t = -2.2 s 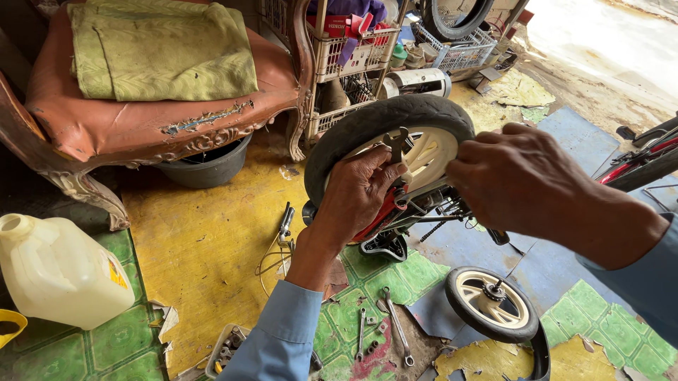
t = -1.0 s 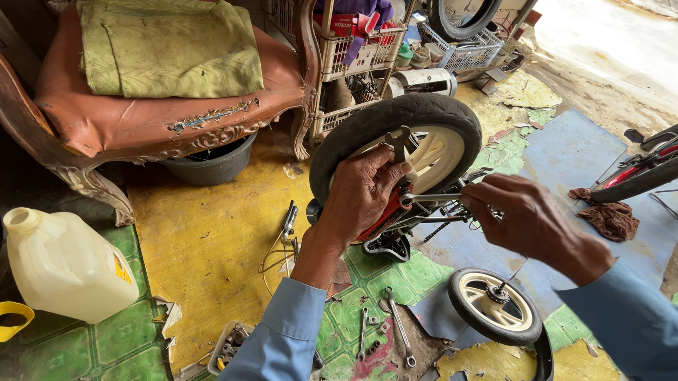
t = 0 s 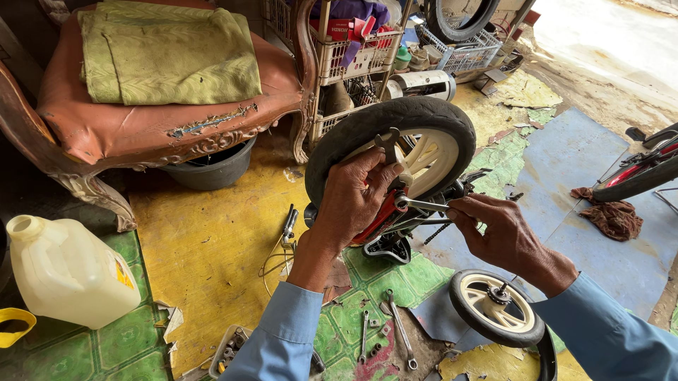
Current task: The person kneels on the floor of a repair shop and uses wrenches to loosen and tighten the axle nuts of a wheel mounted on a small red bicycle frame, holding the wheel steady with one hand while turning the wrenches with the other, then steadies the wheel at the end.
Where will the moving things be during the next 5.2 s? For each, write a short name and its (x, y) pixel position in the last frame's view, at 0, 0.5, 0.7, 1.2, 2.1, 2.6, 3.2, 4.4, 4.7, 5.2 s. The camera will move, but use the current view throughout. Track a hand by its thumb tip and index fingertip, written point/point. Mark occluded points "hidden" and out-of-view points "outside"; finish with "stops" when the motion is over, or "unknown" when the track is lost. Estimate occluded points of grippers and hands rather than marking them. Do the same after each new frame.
silver combination wrench: (434, 207) (433, 208) (432, 208) (431, 210) (440, 205) (440, 189) (439, 188) (428, 211) (442, 197) (436, 188)
right hand: (451, 214)/(446, 205) (447, 217)/(445, 207) (446, 218)/(443, 209) (446, 221)/(441, 213) (466, 210)/(464, 207) (468, 186)/(467, 184) (463, 181)/(465, 177) (447, 213)/(437, 208) (480, 198)/(467, 192) (475, 190)/(458, 176)

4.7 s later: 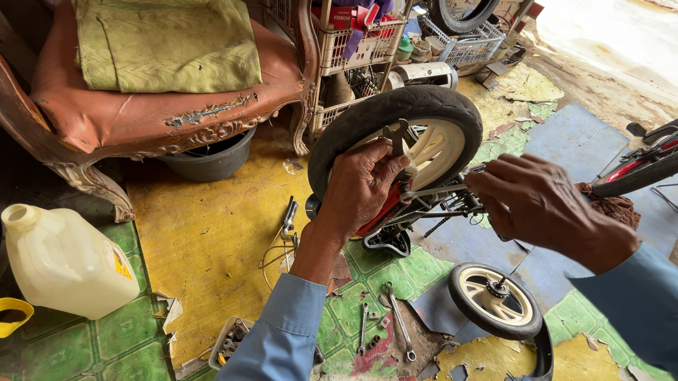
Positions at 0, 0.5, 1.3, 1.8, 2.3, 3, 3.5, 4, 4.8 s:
silver combination wrench: (445, 189) (439, 180) (436, 174) (438, 194) (421, 207) (445, 183) (430, 178) (434, 175) (419, 206)
right hand: (483, 192)/(470, 185) (478, 183)/(462, 168) (469, 168)/(453, 156) (455, 200)/(447, 196) (428, 219)/(419, 216) (493, 188)/(469, 176) (464, 175)/(459, 162) (476, 167)/(456, 156) (426, 215)/(419, 214)

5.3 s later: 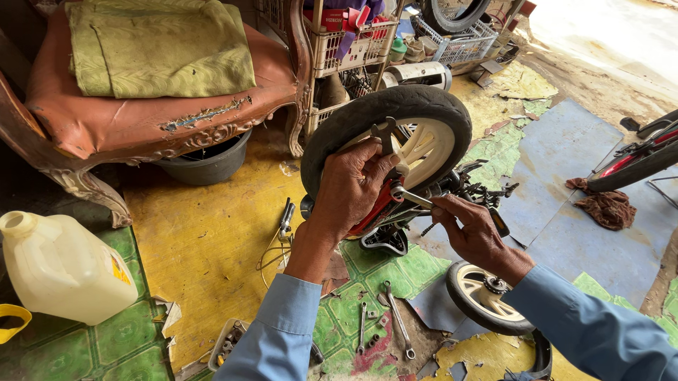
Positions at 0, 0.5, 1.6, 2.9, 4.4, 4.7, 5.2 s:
silver combination wrench: (422, 201) (433, 202) (423, 174) (428, 193) (415, 215) (436, 196) (427, 182)
right hand: (437, 212)/(429, 201) (458, 206)/(449, 201) (460, 165)/(446, 154) (446, 198)/(438, 190) (433, 218)/(427, 213) (464, 198)/(464, 192) (449, 177)/(457, 171)

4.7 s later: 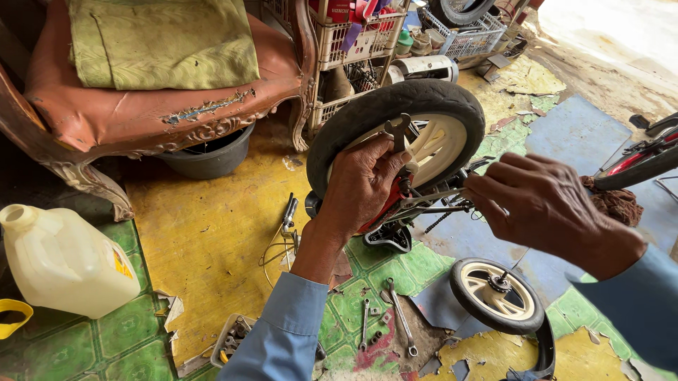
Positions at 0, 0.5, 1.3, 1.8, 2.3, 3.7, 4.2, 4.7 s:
silver combination wrench: (444, 194) (435, 180) (437, 175) (426, 197) (419, 205) (420, 177) (433, 174) (422, 197)
right hand: (472, 197)/(473, 191) (459, 175)/(466, 169) (465, 170)/(470, 167) (435, 204)/(431, 206) (423, 210)/(421, 211) (452, 169)/(455, 164) (464, 168)/(465, 162) (432, 206)/(426, 210)

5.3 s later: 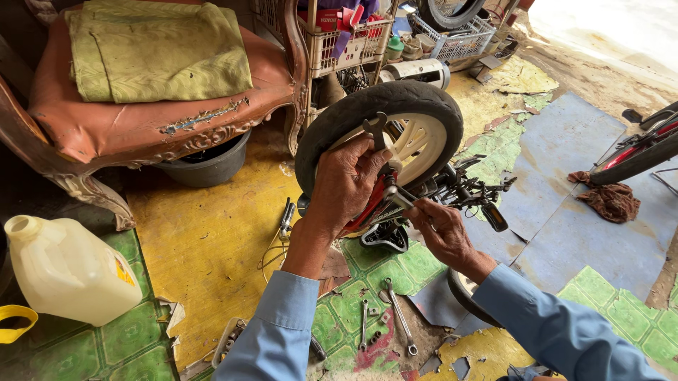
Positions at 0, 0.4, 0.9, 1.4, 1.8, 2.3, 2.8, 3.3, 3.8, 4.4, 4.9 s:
silver combination wrench: (407, 203) (424, 200) (422, 176) (426, 173) (425, 186) (410, 198) (424, 196) (425, 177) (428, 181) (410, 200) (427, 194)
right hand: (412, 211)/(406, 216) (443, 202)/(444, 203) (451, 173)/(459, 174) (447, 169)/(452, 165) (442, 187)/(438, 187) (415, 204)/(412, 207) (442, 197)/(444, 200) (450, 170)/(459, 171) (450, 181)/(449, 182) (417, 210)/(412, 219) (448, 197)/(446, 196)

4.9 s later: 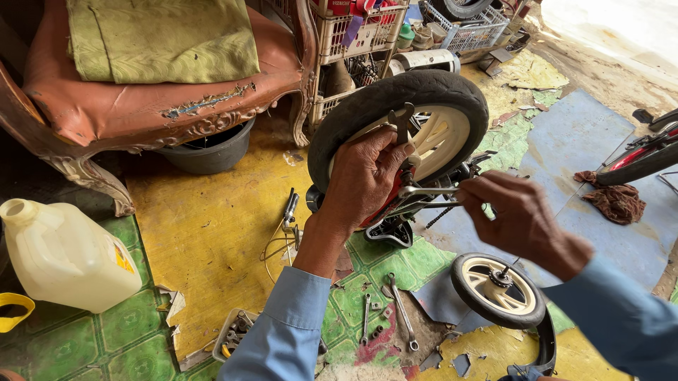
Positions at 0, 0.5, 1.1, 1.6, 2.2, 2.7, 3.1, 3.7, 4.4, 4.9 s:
silver combination wrench: (439, 190) (443, 173) (440, 174) (420, 193) (427, 204) (431, 177) (416, 175) (416, 172) (411, 192) (407, 202)
dark open-end wrench: (402, 124) (402, 123) (403, 123) (401, 123) (400, 123) (384, 126) stops
left hand: (409, 146)/(403, 147) (410, 146)/(405, 146) (412, 145)/(405, 146) (407, 147)/(402, 149) (408, 147)/(404, 148) (396, 149)/(383, 155) (393, 150)/(385, 154) (396, 150)/(388, 152) (397, 150)/(389, 152) (395, 151)/(384, 156)
right hand: (461, 194)/(458, 193) (470, 172)/(478, 173) (464, 175)/(461, 169) (426, 204)/(423, 212) (447, 210)/(444, 208) (465, 180)/(470, 182) (447, 169)/(459, 169) (445, 162)/(458, 159) (420, 199)/(420, 203) (418, 209)/(418, 209)

